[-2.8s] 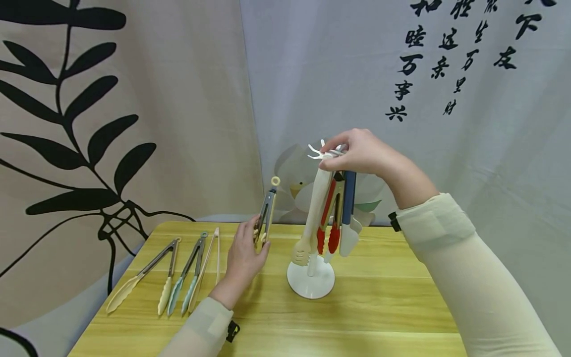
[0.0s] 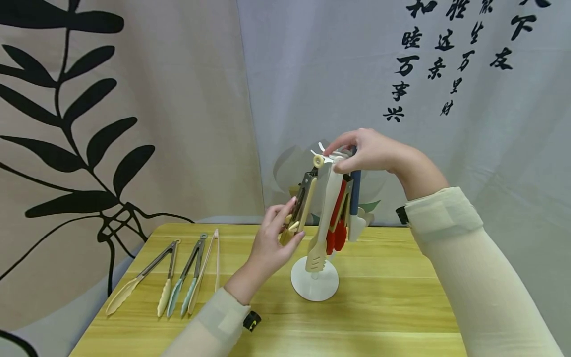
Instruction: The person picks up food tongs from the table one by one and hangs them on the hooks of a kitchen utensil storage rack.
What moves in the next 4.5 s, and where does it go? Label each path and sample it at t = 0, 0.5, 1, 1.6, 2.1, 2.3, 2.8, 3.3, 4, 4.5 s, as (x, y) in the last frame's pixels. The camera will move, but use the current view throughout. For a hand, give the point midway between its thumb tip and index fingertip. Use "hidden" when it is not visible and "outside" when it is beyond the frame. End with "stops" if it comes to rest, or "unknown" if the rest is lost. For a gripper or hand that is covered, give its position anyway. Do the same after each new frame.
small steel tongs with yellow tips and ring: (305, 198) (306, 200) (307, 201) (310, 202) (311, 204) stops
left hand: (295, 217) (295, 218) (297, 218) (302, 219) (303, 225) (302, 226) (288, 227) (268, 229) (242, 243) (227, 259)

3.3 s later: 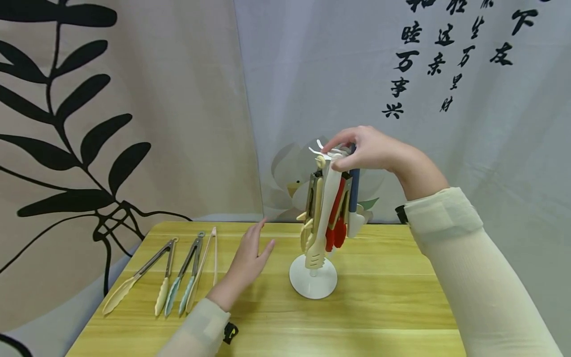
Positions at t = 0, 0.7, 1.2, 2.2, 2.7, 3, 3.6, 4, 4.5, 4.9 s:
cream plastic tongs: (207, 267) (207, 267) (207, 267) (207, 267) (207, 267) (207, 255) (210, 256) (213, 257) (225, 261) (231, 251)
left hand: (266, 228) (240, 241) (225, 257) (217, 266) (215, 268) (213, 267) (205, 263) (206, 266) (215, 265) (218, 257)
right hand: (325, 160) (322, 158) (323, 153) (329, 149) (322, 155) stops

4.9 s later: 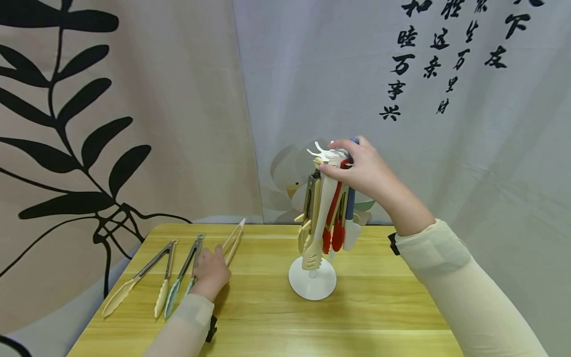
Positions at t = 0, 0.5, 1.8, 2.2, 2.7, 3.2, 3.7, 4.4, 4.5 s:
cream plastic tongs: (229, 248) (237, 238) (249, 228) (254, 227) (260, 224) (268, 220) (275, 214) (289, 202) (290, 201)
left hand: (217, 259) (225, 247) (244, 235) (249, 235) (257, 231) (264, 229) (271, 224) (284, 216) (286, 215)
right hand: (319, 157) (319, 158) (324, 161) (325, 161) (327, 162) stops

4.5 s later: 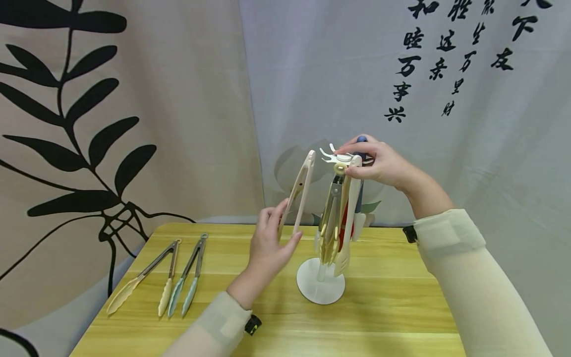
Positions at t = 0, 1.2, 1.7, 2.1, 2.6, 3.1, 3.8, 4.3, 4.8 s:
cream plastic tongs: (294, 201) (302, 193) (302, 194) (303, 194) (308, 195) (312, 194) (317, 195) (316, 196) (312, 205)
left hand: (290, 216) (292, 211) (289, 211) (288, 210) (295, 212) (301, 213) (308, 222) (307, 225) (291, 227)

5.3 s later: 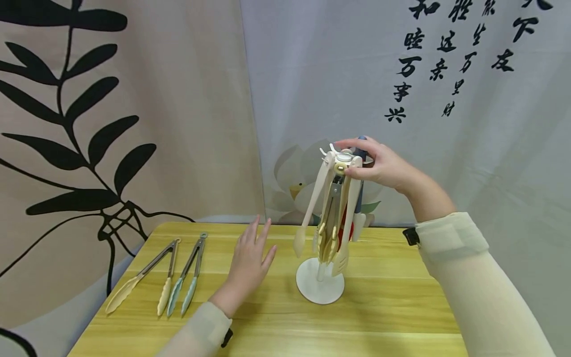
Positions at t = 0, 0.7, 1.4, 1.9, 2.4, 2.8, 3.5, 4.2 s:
steel tongs with teal tips: (188, 274) (188, 274) (194, 259) (196, 257) (196, 256) (198, 256) (205, 257) (211, 249)
left hand: (267, 233) (222, 243) (205, 263) (194, 265) (185, 273) (187, 275) (193, 276) (203, 259)

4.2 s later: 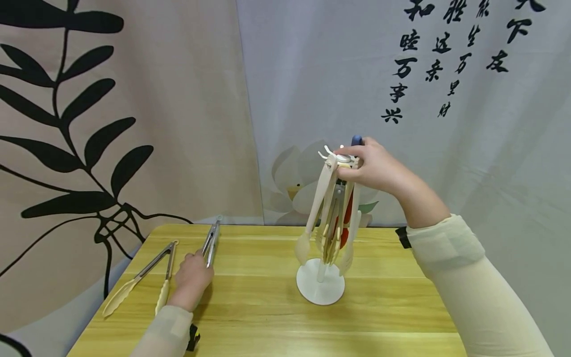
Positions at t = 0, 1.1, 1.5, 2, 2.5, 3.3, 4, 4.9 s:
steel tongs with teal tips: (209, 251) (235, 238) (249, 232) (266, 224) (274, 217) (288, 209) (301, 205) (307, 205)
left hand: (200, 260) (229, 241) (243, 237) (259, 232) (268, 227) (282, 220) (292, 218) (297, 218)

